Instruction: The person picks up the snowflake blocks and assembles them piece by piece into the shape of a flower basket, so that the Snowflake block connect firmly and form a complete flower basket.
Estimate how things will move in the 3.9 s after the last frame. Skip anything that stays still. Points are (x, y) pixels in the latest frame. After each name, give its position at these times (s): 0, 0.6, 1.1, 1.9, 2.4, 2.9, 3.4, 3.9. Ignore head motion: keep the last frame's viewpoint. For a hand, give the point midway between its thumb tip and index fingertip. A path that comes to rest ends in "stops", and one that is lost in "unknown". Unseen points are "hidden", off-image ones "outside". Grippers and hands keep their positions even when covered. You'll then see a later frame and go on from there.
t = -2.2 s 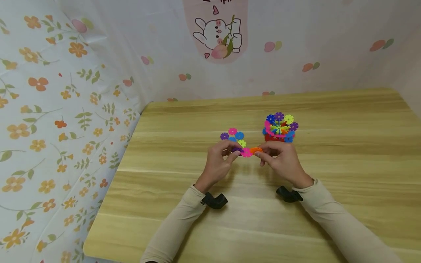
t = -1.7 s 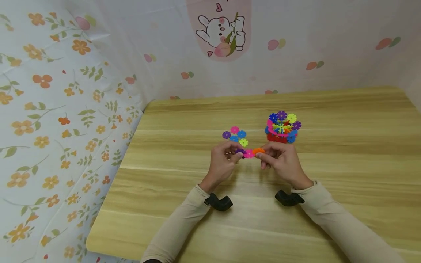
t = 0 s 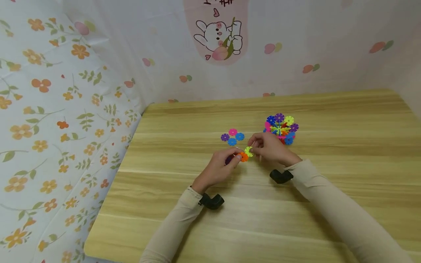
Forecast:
yellow snowflake block: (249, 152) (252, 157) (253, 158) (249, 160) (243, 162) (244, 161) (240, 152) (239, 153)
blue snowflake block: (240, 137) (240, 137) (240, 137) (240, 137) (240, 137) (241, 140) (251, 149) (250, 153)
right hand: (252, 149) (255, 154) (255, 155) (253, 157) (245, 142) (246, 140) (253, 149) (253, 154)

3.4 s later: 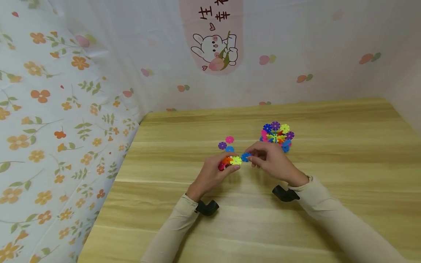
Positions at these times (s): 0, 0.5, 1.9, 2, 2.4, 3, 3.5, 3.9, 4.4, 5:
chain of snowflake blocks (basket handle): (228, 161) (227, 163) (219, 160) (220, 160) (214, 155) (210, 156) (226, 156) (231, 158) (233, 161) (222, 164)
yellow snowflake block: (236, 161) (235, 161) hidden hidden hidden hidden hidden hidden hidden (218, 165)
blue snowflake block: (246, 157) (245, 161) (231, 159) (232, 158) (225, 151) (221, 152) (230, 154) (234, 157) (236, 160) (225, 162)
white snowflake block: (230, 158) (230, 158) (230, 158) (230, 158) (230, 158) (223, 160) (237, 158) (242, 158) (243, 162) (232, 164)
left hand: (241, 163) (241, 163) (233, 160) (232, 159) (226, 153) (222, 152) (231, 155) (235, 157) (237, 160) (234, 163)
right hand: (249, 157) (248, 162) (237, 158) (238, 159) (236, 162) (228, 162) (242, 157) (246, 158) (246, 162) (239, 156)

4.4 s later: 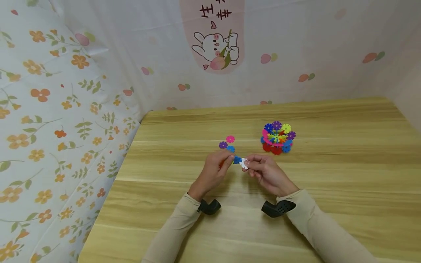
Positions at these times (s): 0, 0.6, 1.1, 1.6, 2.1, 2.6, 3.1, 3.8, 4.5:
chain of snowflake blocks (basket handle): (234, 161) (222, 164) (224, 164) (222, 160) (224, 161) (226, 164) (228, 164) (211, 164) (215, 160)
blue snowflake block: (237, 160) (225, 162) (227, 162) (223, 158) (224, 158) (226, 162) (228, 162) (211, 161) (213, 159)
white snowflake block: (244, 164) (233, 164) (235, 165) (230, 160) (232, 161) (235, 166) (236, 164) (217, 163) (220, 157)
blue snowflake block: (230, 149) (230, 149) (230, 150) (244, 157) (243, 162) (243, 166) (243, 165) (225, 164) (228, 157)
pink snowflake block: (230, 139) (230, 139) (230, 139) (230, 139) (230, 139) (230, 139) (230, 139) (230, 139) (235, 147)
left hand: (237, 160) (235, 163) (238, 166) (234, 161) (236, 162) (238, 166) (239, 165) (225, 162) (230, 159)
right hand: (247, 162) (240, 156) (233, 150) (244, 160) (245, 166) (245, 169) (244, 169) (234, 158) (239, 149)

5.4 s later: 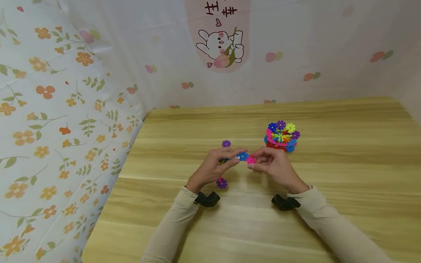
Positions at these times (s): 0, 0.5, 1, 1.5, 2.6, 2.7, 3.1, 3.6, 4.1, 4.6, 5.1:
chain of snowflake blocks (basket handle): (226, 161) (223, 160) (212, 153) (216, 152) (229, 157) (230, 157) (233, 155) (235, 149) (244, 139) (244, 140) (239, 142)
blue snowflake block: hidden hidden (209, 153) (213, 152) (223, 158) (224, 158) (228, 155) (229, 149) (243, 136) (247, 136) (239, 139)
white snowflake block: (234, 157) hidden hidden hidden hidden hidden hidden hidden (251, 137) (253, 141) (245, 142)
blue snowflake block: (243, 156) (238, 156) (226, 149) (230, 149) (238, 154) (238, 155) (242, 153) (248, 147) (260, 138) (258, 146) (251, 145)
pink snowflake block: (251, 160) (245, 160) (233, 155) (236, 155) (246, 160) (247, 161) (249, 160) (255, 154) (265, 146) (258, 155) (253, 151)
purple snowflake block: (226, 144) (226, 144) hidden hidden (254, 162) (255, 163) (257, 163) (260, 158) (266, 153) (256, 162) (254, 158)
left hand: (244, 156) (239, 156) (227, 149) (232, 149) (242, 157) (243, 158) (247, 156) (245, 144) (230, 164) (231, 160) (224, 158)
right hand: (252, 162) (247, 161) (234, 148) (236, 149) (257, 164) (258, 165) (260, 164) (262, 158) (270, 152) (260, 162) (258, 158)

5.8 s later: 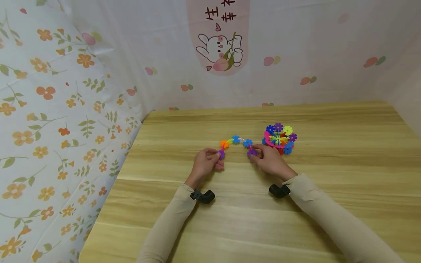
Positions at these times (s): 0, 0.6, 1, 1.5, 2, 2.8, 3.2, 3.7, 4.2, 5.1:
white snowflake block: (242, 140) (242, 140) (242, 140) (242, 140) (242, 140) (242, 140) (242, 140) (242, 140) (242, 140) (251, 144)
blue snowflake block: (248, 143) (247, 142) (247, 142) (247, 142) (247, 142) (247, 142) (247, 142) (247, 142) (247, 142) (260, 146)
pink snowflake block: (251, 148) (250, 148) (250, 148) (250, 148) (250, 148) (250, 148) (250, 148) (250, 148) (250, 148) (262, 153)
purple snowflake block: (252, 153) (252, 153) (252, 153) (252, 153) (252, 153) (252, 153) (252, 153) (252, 153) (252, 153) (264, 158)
multicolored snowflake block basket: (279, 139) (279, 139) (279, 140) (278, 162) (246, 169) (244, 167) (244, 167) (242, 166) stops
left hand: (221, 153) (238, 143) (273, 139) (272, 159) (238, 166) (235, 167) (235, 165) (232, 162) (214, 153) (222, 159)
right hand: (253, 152) (294, 127) (291, 133) (294, 158) (262, 171) (262, 167) (263, 168) (264, 166) (260, 150) (269, 160)

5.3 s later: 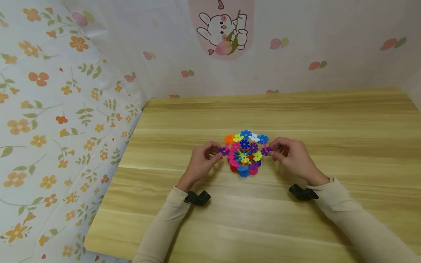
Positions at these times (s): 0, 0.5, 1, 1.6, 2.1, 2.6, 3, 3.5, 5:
blue snowflake block: (262, 140) (261, 141) (257, 142) stops
right hand: (271, 152) (268, 153) (265, 154) (265, 155) (263, 156) stops

